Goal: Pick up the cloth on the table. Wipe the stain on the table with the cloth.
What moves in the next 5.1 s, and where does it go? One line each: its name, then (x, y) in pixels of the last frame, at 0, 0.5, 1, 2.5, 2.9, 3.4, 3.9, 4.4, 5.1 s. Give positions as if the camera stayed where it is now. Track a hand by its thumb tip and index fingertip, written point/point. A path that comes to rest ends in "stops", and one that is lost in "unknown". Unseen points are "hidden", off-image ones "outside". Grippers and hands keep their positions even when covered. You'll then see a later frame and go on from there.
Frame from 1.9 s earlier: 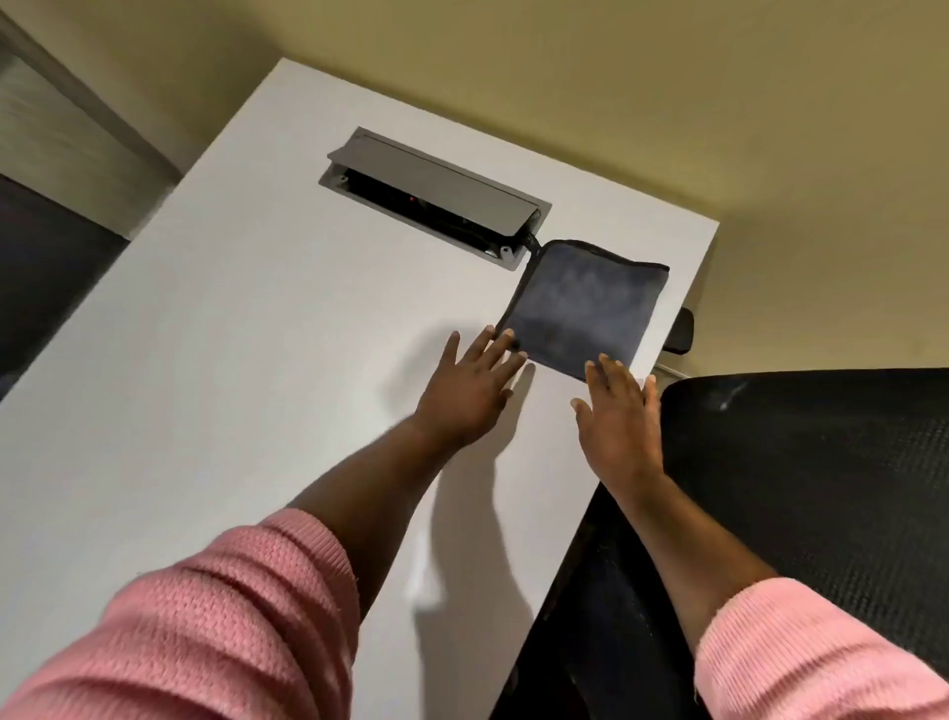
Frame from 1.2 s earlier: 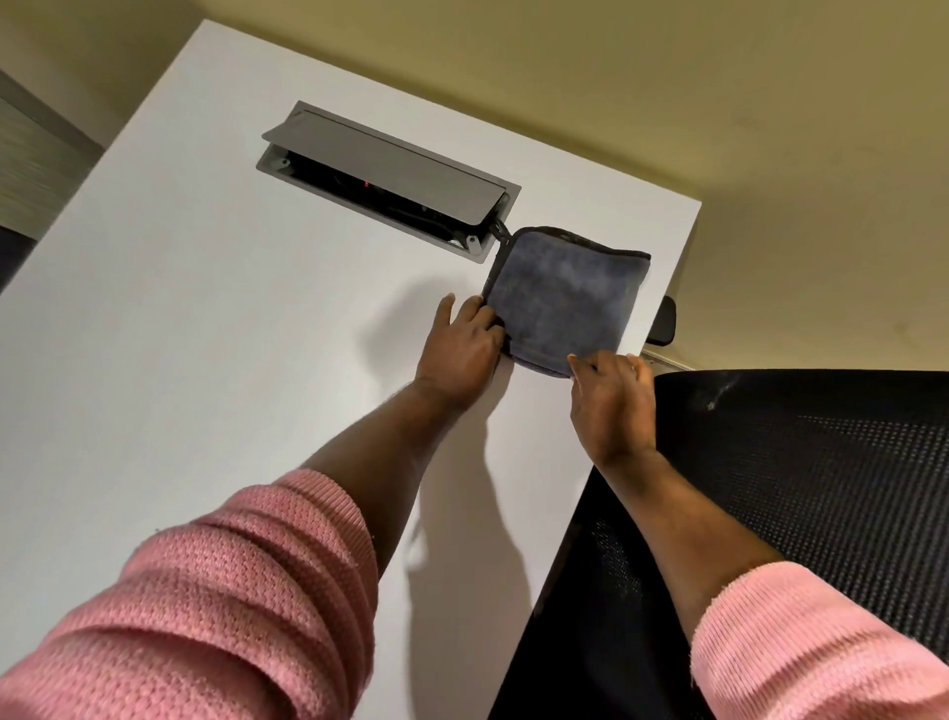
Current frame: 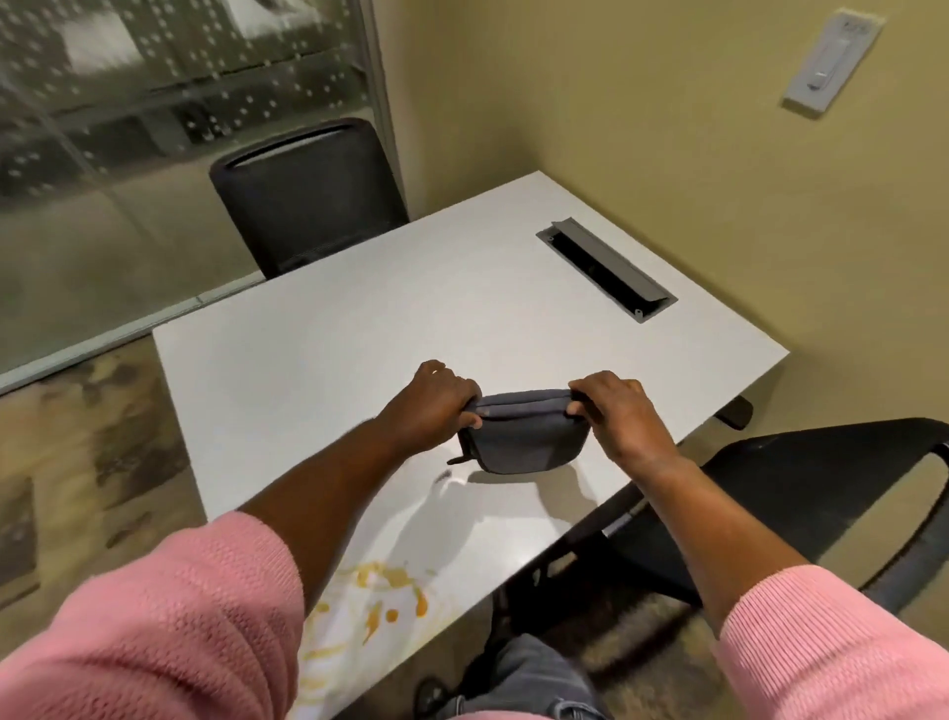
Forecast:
dark gray folded cloth: (525, 430) (424, 570) (429, 619) (436, 614) (406, 609) (393, 629) (400, 650) (361, 611) (379, 645)
left hand: (475, 420)/(465, 412) (364, 552)/(360, 562) (373, 644)/(377, 657) (469, 579)/(428, 563) (438, 573)/(396, 557) (423, 590)/(376, 577) (437, 615)/(391, 605) (396, 575)/(350, 572) (409, 603)/(361, 601)
right hand: (577, 407)/(568, 391) (493, 510)/(462, 497) (474, 539)/(448, 547) (437, 514)/(419, 490) (421, 525)/(406, 497) (416, 534)/(399, 506) (414, 534)/(397, 504) (388, 527)/(373, 498) (379, 536)/(367, 501)

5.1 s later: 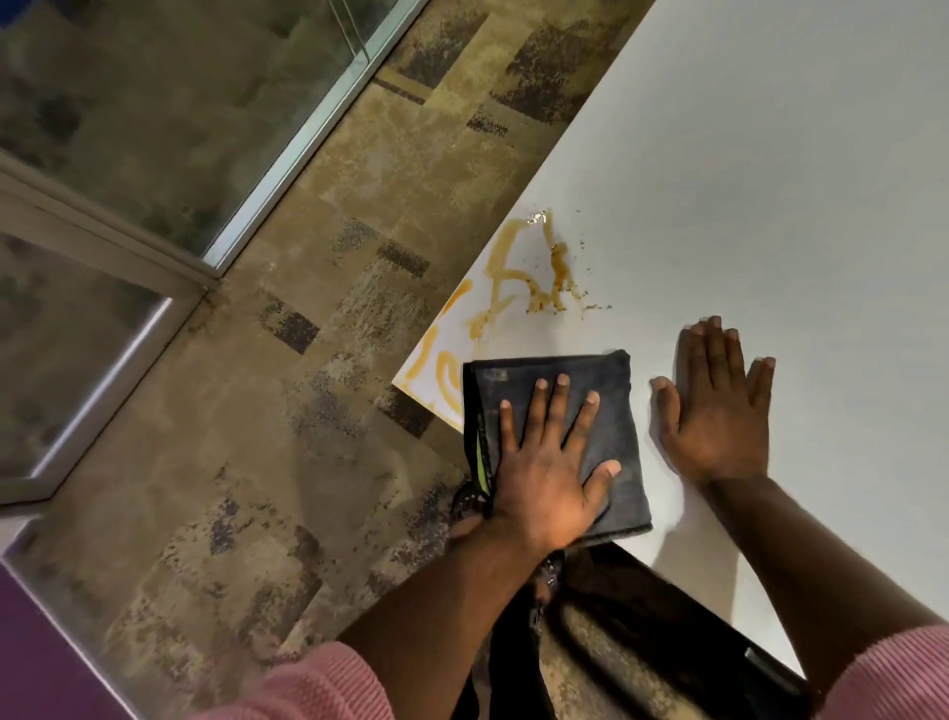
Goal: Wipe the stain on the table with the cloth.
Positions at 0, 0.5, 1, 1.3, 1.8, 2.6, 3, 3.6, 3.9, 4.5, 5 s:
dark gray folded cloth: (555, 448) (493, 420) (448, 388) (469, 442) (457, 389) (552, 469) (626, 412) (628, 395) (597, 398) (587, 338) (598, 267)
left hand: (608, 458)/(582, 394) (541, 416)/(505, 367) (488, 379)/(451, 336) (500, 446)/(469, 396) (495, 388)/(468, 336) (604, 488)/(590, 420) (673, 422)/(678, 356) (495, 383)/(470, 328) (492, 387)/(467, 332) (492, 383)/(470, 330) (494, 377)/(473, 323)
right hand: (669, 377)/(702, 333) (644, 397)/(680, 347) (643, 394)/(681, 347) (637, 399)/(676, 351) (628, 396)/(668, 350) (674, 380)/(695, 338) (714, 388)/(753, 346) (559, 375)/(601, 328) (531, 399)/(561, 347) (521, 336)/(560, 285) (526, 259)/(567, 213)

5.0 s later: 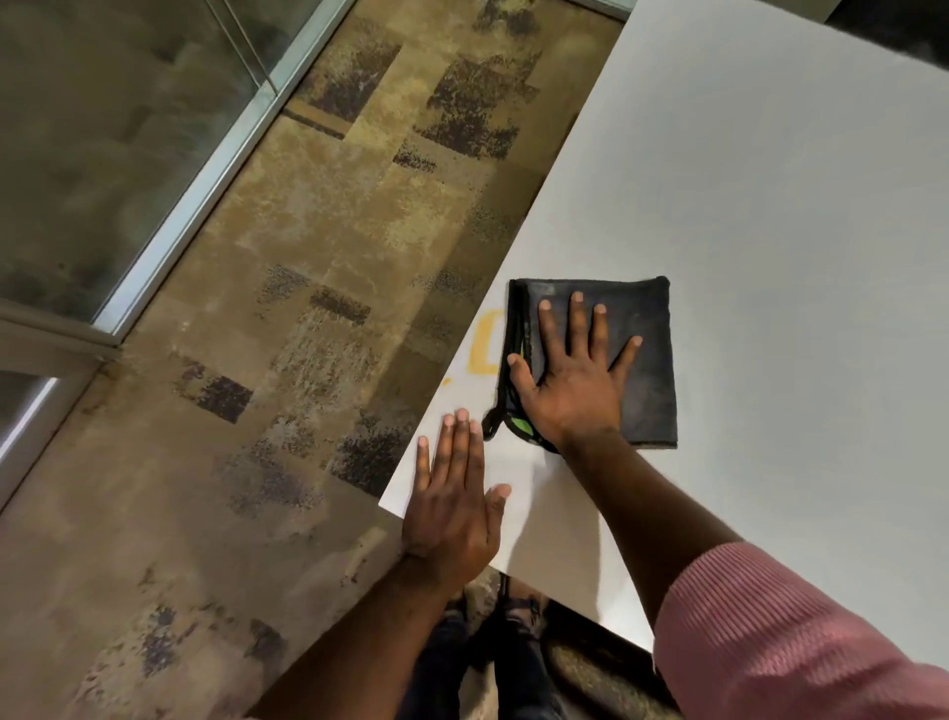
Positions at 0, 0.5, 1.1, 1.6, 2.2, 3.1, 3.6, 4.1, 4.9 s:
dark gray folded cloth: (590, 362) (555, 401) (547, 356) (522, 393) (509, 428) (478, 450) (533, 368) (490, 390) (488, 365)
left hand: (496, 483)/(466, 426) (565, 418)/(531, 353) (626, 339)/(601, 283) (594, 370)/(573, 322) (555, 409)/(559, 357) (517, 412)/(491, 366) (593, 350)/(575, 306) (518, 357)/(486, 317) (521, 334)/(492, 290)
right hand: (518, 357)/(551, 305) (633, 391)/(643, 342) (667, 395)/(673, 349) (666, 395)/(670, 348) (630, 403)/(632, 354) (626, 393)/(634, 341) (626, 402)/(634, 351) (623, 400)/(631, 348) (588, 400)/(615, 350)

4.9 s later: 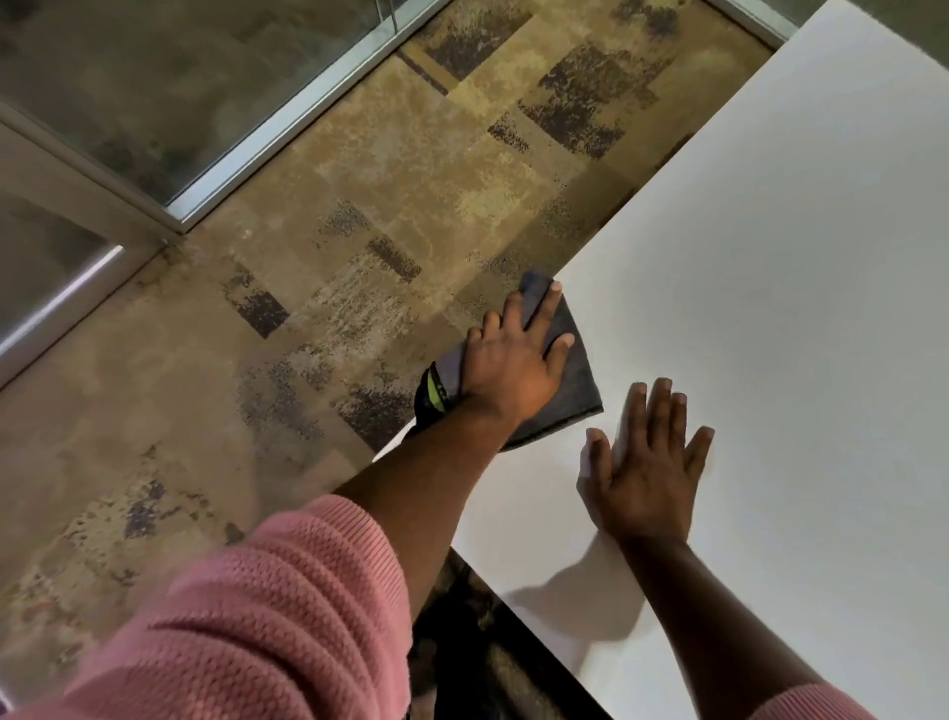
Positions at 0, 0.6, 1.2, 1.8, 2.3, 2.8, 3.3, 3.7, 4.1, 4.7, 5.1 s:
dark gray folded cloth: (515, 367) (472, 415) (425, 505) (512, 599) (579, 681) (447, 440) (582, 589) (610, 595) (595, 547) (612, 320) (669, 430)
left hand: (557, 346)/(542, 293) (516, 380)/(495, 328) (438, 475)/(395, 439) (509, 560)/(451, 534) (603, 649)/(531, 610) (506, 423)/(467, 373) (661, 635)/(647, 570) (547, 502)/(547, 435) (493, 451)/(489, 395) (491, 440)/(492, 382) (487, 437)/(481, 378)
right hand: (605, 433)/(649, 391) (602, 430)/(650, 385) (591, 437)/(643, 390) (586, 435)/(638, 388) (582, 446)/(631, 399) (608, 442)/(636, 396) (683, 460)/(707, 416) (635, 541)/(674, 490) (531, 489)/(574, 441) (545, 271)/(578, 236) (623, 374)/(670, 343)

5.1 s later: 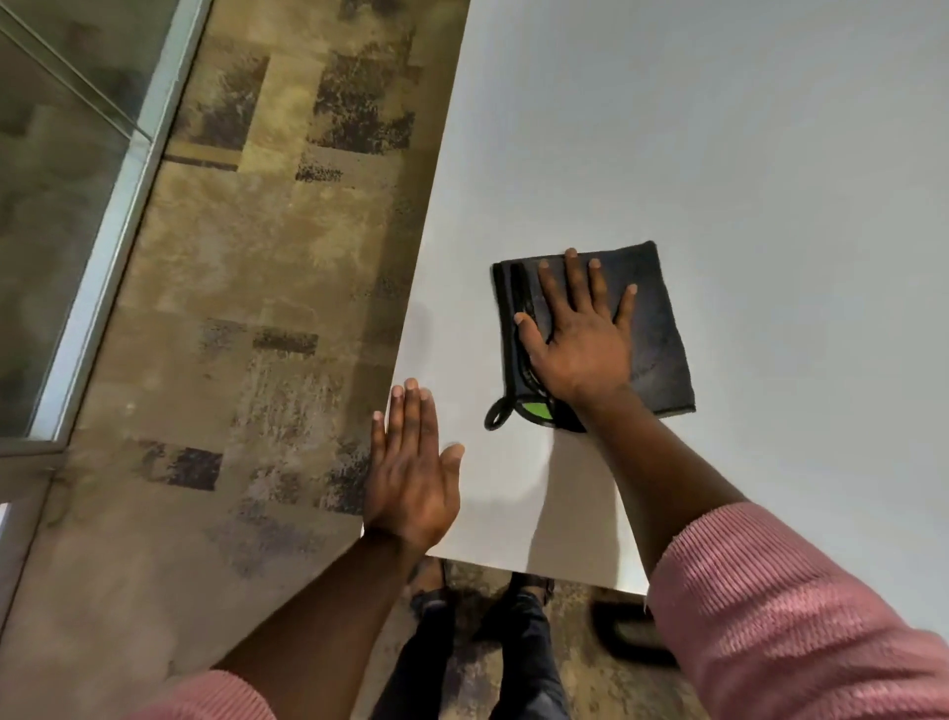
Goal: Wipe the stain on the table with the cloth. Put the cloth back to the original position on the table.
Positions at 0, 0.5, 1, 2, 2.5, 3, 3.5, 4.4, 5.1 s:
dark gray folded cloth: (593, 337) (575, 464) (651, 518) (550, 491) (546, 495) (675, 564) outside outside outside
left hand: (449, 441)/(415, 394) (450, 442)/(414, 396) (459, 445)/(422, 399) (521, 509)/(506, 449) (517, 504)/(505, 483) (590, 514)/(604, 506) (874, 616)/(874, 607) outside outside
right hand: (527, 315)/(550, 265) (504, 445)/(531, 387) (578, 495)/(606, 434) (626, 525)/(618, 473) (630, 525)/(623, 500) (741, 629)/(739, 526) outside outside outside

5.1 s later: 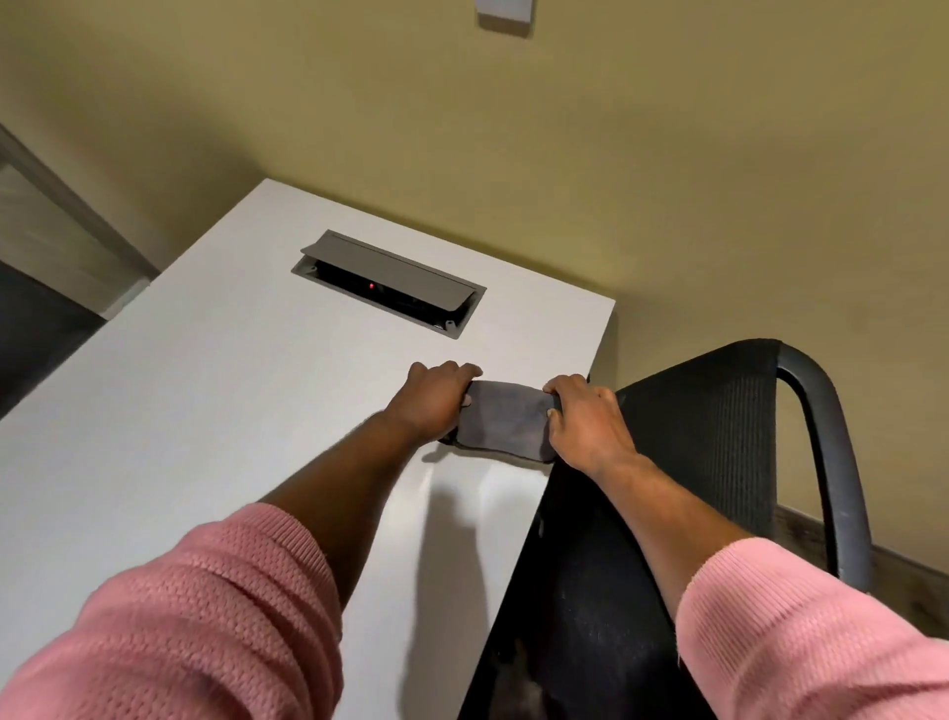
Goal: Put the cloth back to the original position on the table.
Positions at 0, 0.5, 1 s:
dark gray folded cloth: (504, 420) (533, 366) (531, 357)
left hand: (458, 391)/(475, 367) (501, 351)/(506, 324) (524, 364)/(508, 330)
right hand: (557, 409)/(550, 390) (575, 367)/(567, 339) (544, 366)/(563, 337)

